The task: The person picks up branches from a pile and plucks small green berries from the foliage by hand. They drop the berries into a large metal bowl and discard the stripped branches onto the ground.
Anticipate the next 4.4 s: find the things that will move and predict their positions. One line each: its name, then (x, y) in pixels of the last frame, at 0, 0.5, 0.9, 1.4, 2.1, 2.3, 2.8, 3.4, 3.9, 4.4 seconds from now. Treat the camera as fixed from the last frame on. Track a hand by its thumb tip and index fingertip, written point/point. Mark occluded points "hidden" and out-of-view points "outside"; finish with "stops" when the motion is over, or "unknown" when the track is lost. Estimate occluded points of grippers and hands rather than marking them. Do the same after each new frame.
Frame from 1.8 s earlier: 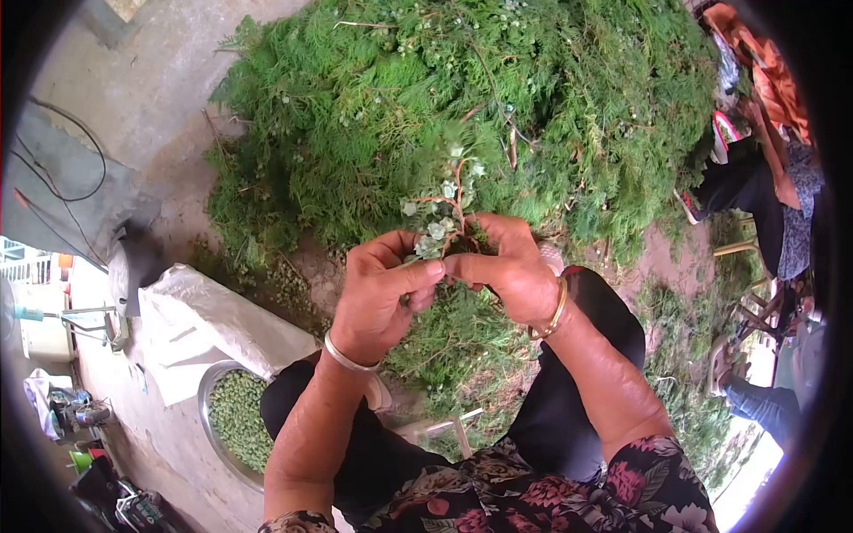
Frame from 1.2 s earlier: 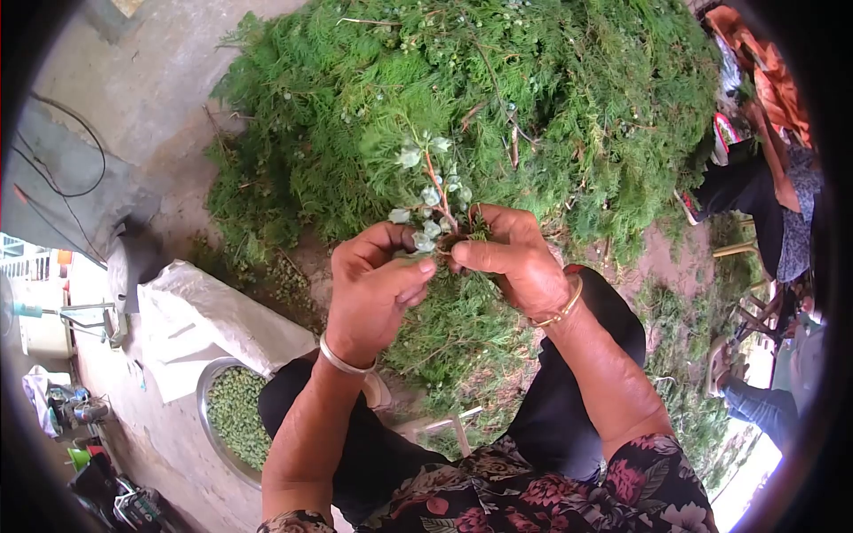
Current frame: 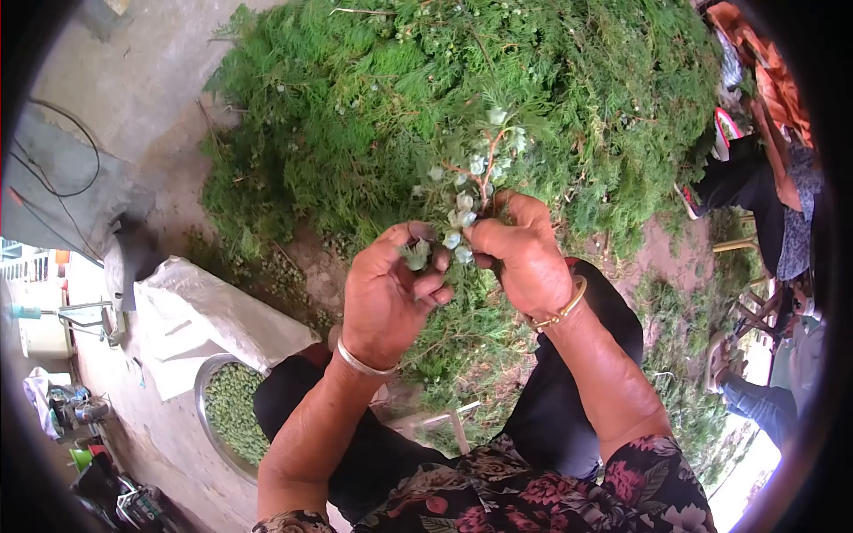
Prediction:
green cypress sprig with berries: (481, 191) (441, 209) (450, 202) (447, 204) (467, 200) (461, 205) (442, 212) (443, 207) (423, 238) (395, 231)
left hand: (417, 239)/(427, 233) (440, 245)/(439, 248) (411, 242)/(415, 233) (435, 245)/(430, 234) (431, 252)/(428, 249) (424, 252)/(427, 252) (428, 259)/(426, 244) (313, 252)/(322, 250) (209, 422)/(196, 409) (264, 303)/(261, 288)
right hand: (474, 221)/(476, 220) (453, 255)/(462, 246) (447, 246)/(451, 247) (446, 244)/(447, 241) (457, 239)/(449, 227) (454, 247)/(443, 236) (449, 248)/(444, 257) (445, 239)/(435, 226) (433, 248)/(429, 249) (410, 240)/(394, 257)

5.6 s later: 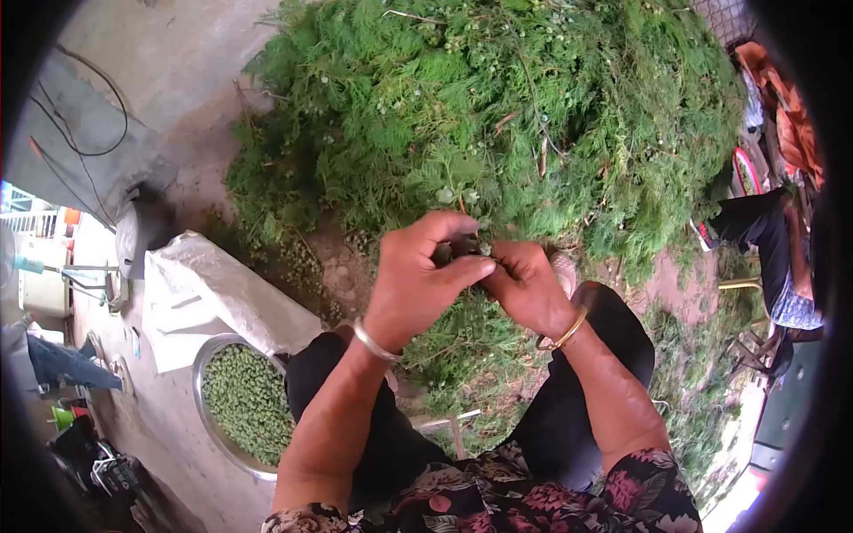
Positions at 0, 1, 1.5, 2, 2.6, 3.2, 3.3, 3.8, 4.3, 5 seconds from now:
green cypress sprig with berries: (467, 224) (500, 200) (479, 220) (484, 221) (481, 227) (488, 225) (483, 227) (464, 237) (506, 221) (473, 239)
left hand: (477, 252)/(471, 231) (431, 218)/(434, 221) (452, 238)/(445, 247) (458, 232)/(450, 239) (452, 236)/(448, 256) (439, 239)/(438, 253) (442, 241)/(440, 257) (412, 225)/(412, 240) (404, 225)/(411, 224) (382, 218)/(378, 218)
right hand: (475, 266)/(490, 282) (518, 226)/(524, 233) (475, 238)/(479, 249) (476, 242)/(476, 259) (474, 250)/(476, 264) (482, 249)/(476, 259) (478, 249)/(472, 259) (468, 258)/(465, 272) (514, 224)/(491, 246) (479, 256)/(473, 271)

